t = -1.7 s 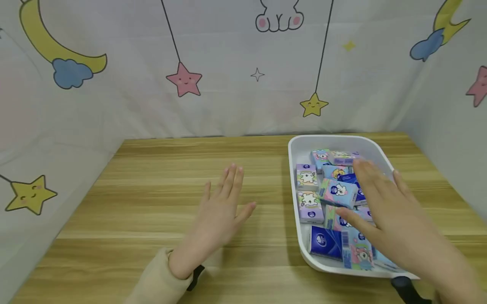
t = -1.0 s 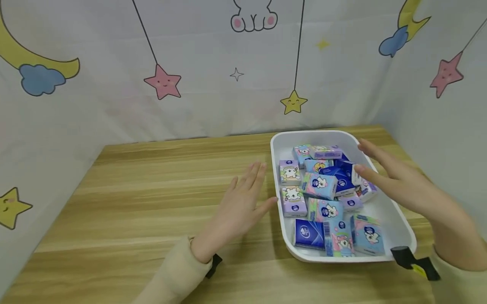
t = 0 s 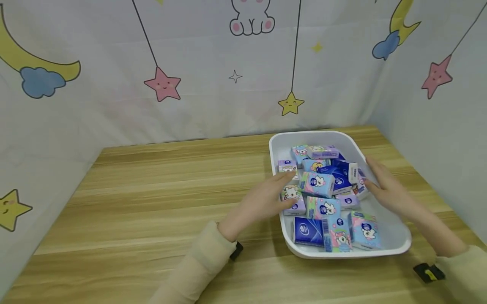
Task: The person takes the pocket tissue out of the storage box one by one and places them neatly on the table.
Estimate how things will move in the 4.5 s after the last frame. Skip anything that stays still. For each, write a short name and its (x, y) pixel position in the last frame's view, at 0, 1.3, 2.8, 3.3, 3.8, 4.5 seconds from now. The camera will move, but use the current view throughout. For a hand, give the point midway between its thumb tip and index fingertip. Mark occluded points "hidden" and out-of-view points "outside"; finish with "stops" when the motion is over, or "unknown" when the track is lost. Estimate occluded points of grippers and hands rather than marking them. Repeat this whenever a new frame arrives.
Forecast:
purple cartoon tissue pack: (293, 200) (296, 202) (248, 148) (252, 158) (254, 165) (254, 167)
left hand: (291, 184) (293, 202) (252, 150) (255, 160) (257, 165) (257, 167)
right hand: (358, 166) (365, 173) stops

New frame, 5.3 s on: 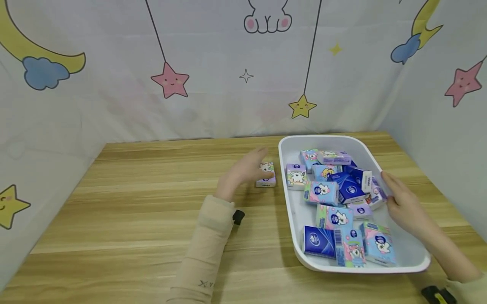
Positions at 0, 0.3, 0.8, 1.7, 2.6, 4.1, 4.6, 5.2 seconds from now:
purple cartoon tissue pack: (296, 176) (296, 176) (296, 176) (300, 177) (300, 169) (249, 165) (247, 170) (247, 174)
left hand: (269, 161) (288, 159) (298, 171) (291, 179) (292, 167) (245, 166) (242, 170) (243, 171)

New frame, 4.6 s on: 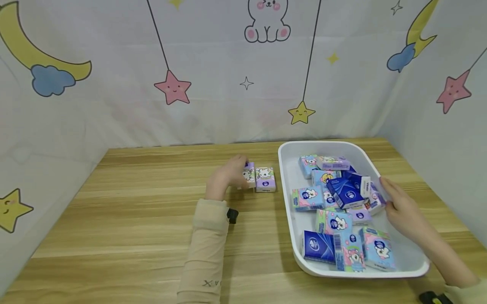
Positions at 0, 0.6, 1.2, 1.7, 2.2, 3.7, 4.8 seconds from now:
left hand: (243, 174) (243, 176) (244, 176) (245, 175) (248, 171) (313, 191) (312, 194)

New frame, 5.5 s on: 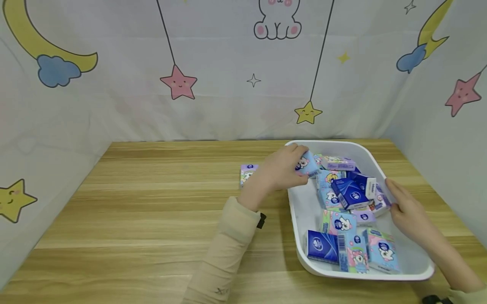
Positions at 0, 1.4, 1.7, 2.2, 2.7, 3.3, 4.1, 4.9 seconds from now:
light blue cartoon tissue pack: (305, 164) (232, 167) (231, 171) (232, 174) stops
left hand: (301, 162) (232, 167) (232, 171) (233, 174) (234, 175) (234, 174) (247, 160) (315, 184)

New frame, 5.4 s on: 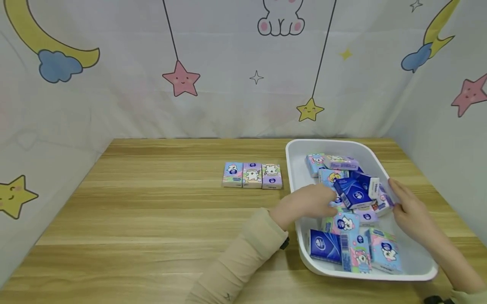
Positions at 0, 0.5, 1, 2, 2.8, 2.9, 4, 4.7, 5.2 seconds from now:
light blue cartoon tissue pack: (342, 223) (343, 223) (343, 223) (343, 213) (313, 161) (304, 157) (223, 157) (214, 170) (215, 172)
left hand: (326, 211) (329, 216) (328, 217) (325, 208) (297, 164) (289, 161) (213, 161) (206, 176) (207, 177)

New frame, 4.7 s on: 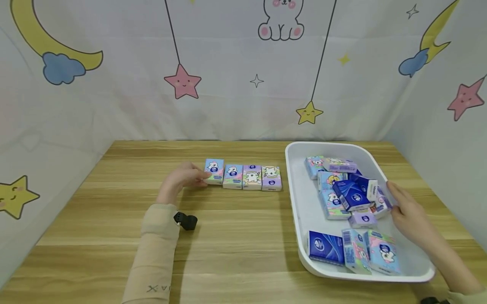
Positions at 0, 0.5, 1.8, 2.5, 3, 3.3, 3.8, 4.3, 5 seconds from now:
left hand: (206, 177) (207, 178) (206, 179) (211, 160) (238, 159) (262, 163) (308, 181) (335, 190) (342, 200)

